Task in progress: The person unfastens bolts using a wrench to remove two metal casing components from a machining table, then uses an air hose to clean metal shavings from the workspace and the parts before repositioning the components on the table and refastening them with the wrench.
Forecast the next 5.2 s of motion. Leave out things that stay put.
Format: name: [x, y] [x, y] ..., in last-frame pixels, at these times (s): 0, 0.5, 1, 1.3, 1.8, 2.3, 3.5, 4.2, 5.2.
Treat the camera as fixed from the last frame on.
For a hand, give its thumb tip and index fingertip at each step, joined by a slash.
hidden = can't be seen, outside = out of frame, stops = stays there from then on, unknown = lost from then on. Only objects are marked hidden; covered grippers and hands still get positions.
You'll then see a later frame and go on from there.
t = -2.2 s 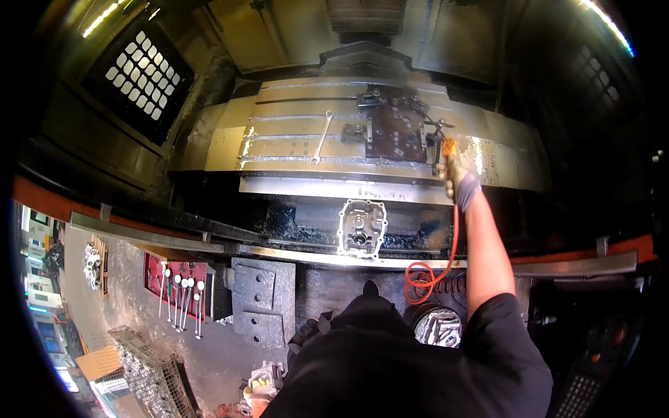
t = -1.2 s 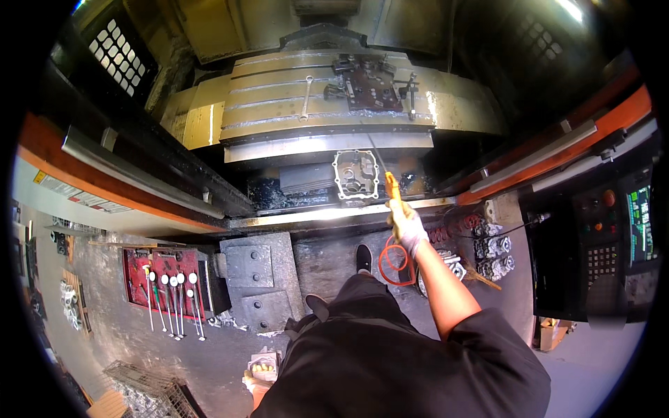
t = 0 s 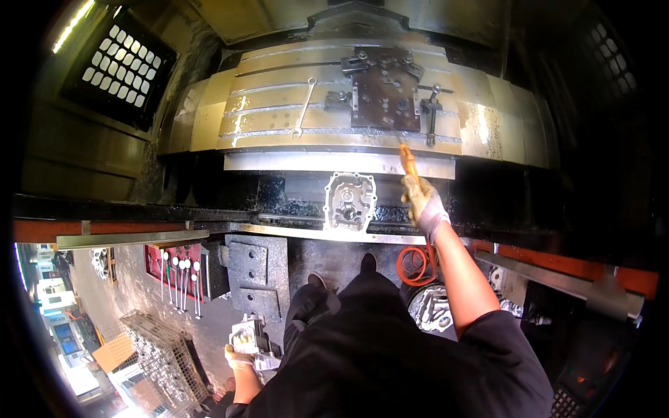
orange air blow gun with hose: [409, 164] [400, 72] [433, 115] [388, 184] [428, 228] [414, 263] [384, 300] [406, 251] [371, 219]
bright aluminum casing: [253, 341] [258, 345] [249, 326] [246, 317] [252, 335] [261, 368] [254, 363] [257, 362] [266, 372]
left hand: [226, 343]/[233, 333] [239, 342]/[247, 332] [231, 327]/[239, 319] [226, 321]/[235, 314] [227, 337]/[236, 327] [236, 370]/[250, 360] [232, 365]/[246, 359] [233, 366]/[246, 357] [245, 380]/[258, 369]
right hand: [406, 174]/[404, 184] [400, 75]/[400, 96] [438, 116]/[423, 137] [390, 193]/[383, 200] [423, 243]/[419, 249] [406, 285]/[400, 275] [379, 310]/[384, 312] [402, 261]/[405, 267] [371, 225]/[377, 237]

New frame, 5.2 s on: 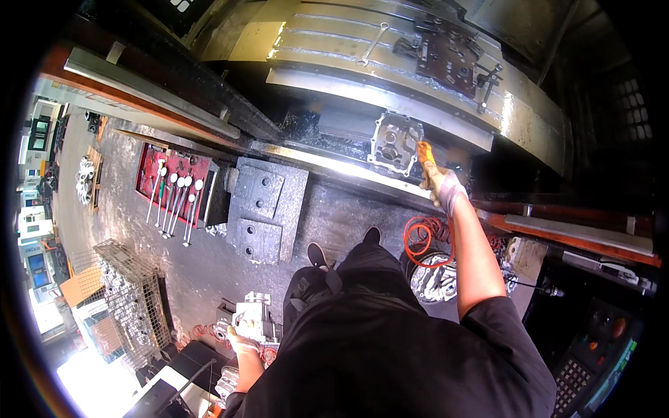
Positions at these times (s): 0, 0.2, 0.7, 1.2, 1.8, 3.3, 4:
orange air blow gun with hose: [425, 157] [418, 165] [403, 204] [405, 239] [434, 249] [300, 271] [278, 277]
bright aluminum casing: [252, 319] [248, 316] [239, 310] [227, 295] [230, 298] [191, 302] [184, 291]
left hand: [227, 325]/[243, 315] [224, 322]/[239, 311] [214, 309]/[230, 304] [202, 293]/[213, 288] [204, 292]/[222, 289] [177, 309]/[186, 304] [163, 295]/[173, 290]
right hand: [426, 161]/[425, 178] [421, 169]/[420, 186] [411, 208]/[410, 222] [411, 238]/[407, 251] [436, 248]/[428, 258] [328, 259]/[343, 270] [305, 271]/[322, 281]

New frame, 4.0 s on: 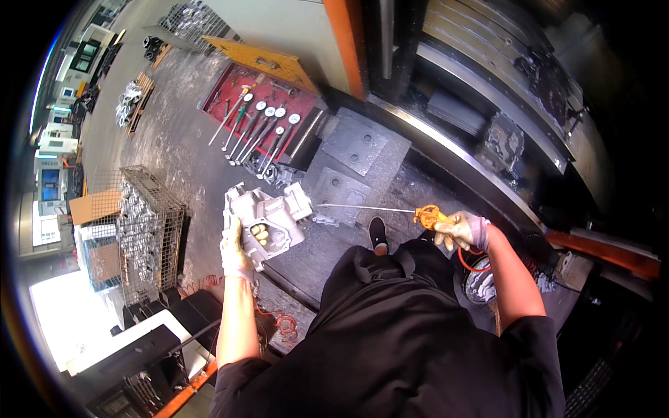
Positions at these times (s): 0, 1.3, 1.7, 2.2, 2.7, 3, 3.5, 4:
orange air blow gun with hose: [430, 217] [530, 227] [587, 231] [586, 224] stops
bright aluminum casing: [266, 220] [335, 190] [482, 132] [507, 80] [473, 73] [496, 67] [568, 59] [569, 60]
left hand: [235, 218]/[247, 217] [354, 200]/[332, 202] [444, 101]/[449, 106] [469, 37]/[470, 50] [488, 109]/[474, 100] [509, 71]/[503, 60] [553, 57]/[549, 52] [558, 58]/[548, 48]
right hand: [434, 224]/[439, 240] [508, 237]/[506, 226] [570, 225]/[573, 221] [561, 206]/[554, 214] [475, 89]/[469, 95] [493, 92]/[489, 97] [577, 79]/[579, 83] [577, 78]/[582, 81]

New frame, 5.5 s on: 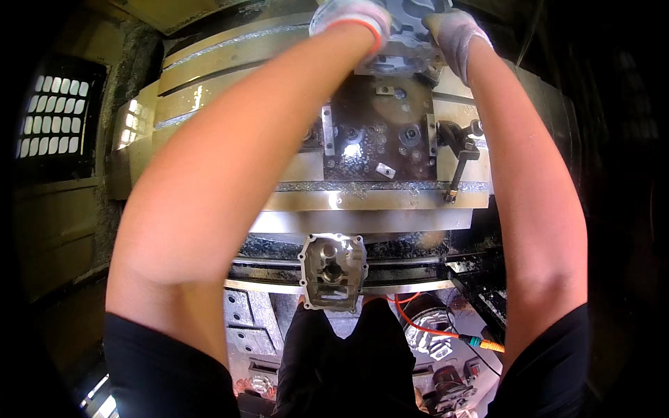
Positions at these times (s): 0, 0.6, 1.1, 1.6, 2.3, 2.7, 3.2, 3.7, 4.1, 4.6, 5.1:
bright aluminum casing: [402, 33] [398, 47] [380, 60] [339, 35] [362, 16] [399, 23] [412, 17] outside [387, 6] stops
black rectangular strap clamp: [323, 60] [323, 60] [323, 60] [323, 60] [323, 60] [323, 60] [323, 60] [323, 60] [334, 59] [342, 58] [354, 49]
left hand: [364, 5]/outside outside [342, 22]/[331, 27] [302, 13]/[296, 4] [333, 45]/[323, 44] [355, 26]/[343, 13] [343, 33]/[333, 31] outside [326, 81]/[316, 50] [344, 77]/[338, 47] [353, 54]/[357, 50]
right hand: [422, 22]/[431, 33] [436, 37]/[435, 34] [433, 36]/[436, 27] [431, 79]/[434, 72] [412, 79]/[413, 56] [438, 37]/[430, 37] [426, 50]/[423, 47] [406, 18]/outside [401, 14]/outside [404, 19]/[410, 3] [402, 19]/[410, 4]

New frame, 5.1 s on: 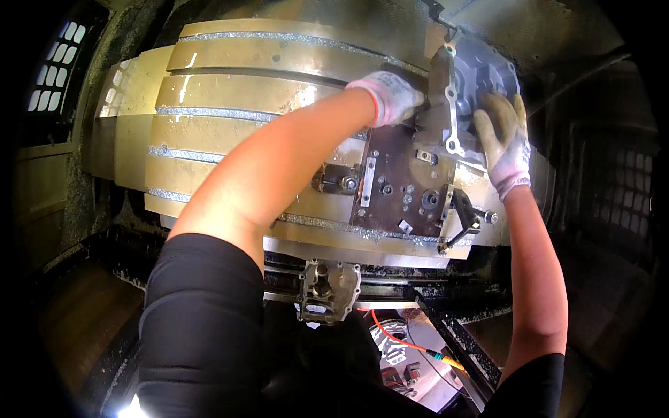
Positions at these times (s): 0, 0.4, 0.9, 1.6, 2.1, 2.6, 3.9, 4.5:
gray aluminum casing: [328, 292] [328, 292] [328, 292] [340, 308] [381, 332] [395, 305] [422, 195] [429, 198]
left hand: [408, 110]/[410, 103] [406, 110]/[411, 101] [244, 252]/[240, 250] [313, 325]/[313, 316] [350, 342]/[364, 344] [347, 323]/[340, 302] [397, 209]/[417, 193] [407, 219]/[384, 189]
right hand: [478, 118]/[486, 99] [477, 112]/[490, 94] [506, 209]/[503, 187] [401, 293]/[384, 289] [400, 379]/[419, 351] [434, 313]/[435, 299] [470, 184]/[467, 193] [462, 192]/[462, 194]

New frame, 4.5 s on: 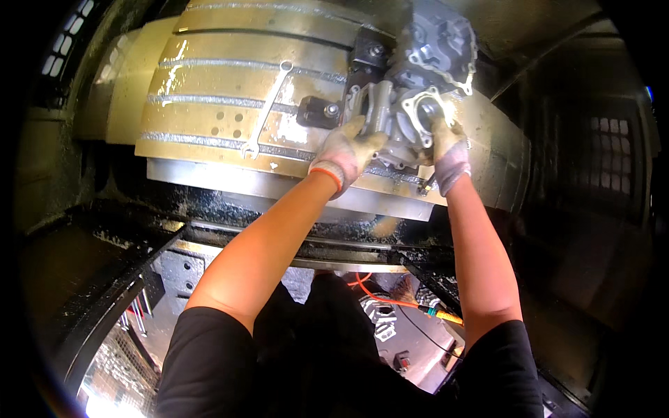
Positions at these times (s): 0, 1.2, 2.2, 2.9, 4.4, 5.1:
gray aluminum casing: [402, 123] [435, 139] [423, 137] [396, 129] [386, 119] [392, 123]
black clamp with long support bolt: hidden [452, 141] [452, 140] [468, 146] stops
short slotted strap clamp: [320, 112] [320, 112] [320, 112] [320, 112] [334, 111] [333, 112]
left hand: [383, 138]/[361, 122] [451, 127]/[453, 114] [450, 128]/[450, 112] [348, 75]/[338, 62] [336, 118]/[330, 109] [261, 140]/[246, 134]
right hand: [431, 111]/[433, 121] [459, 146]/[453, 128] [452, 144]/[459, 143] [410, 77]/[432, 54] [401, 84]/[419, 57] [403, 80]/[423, 57]

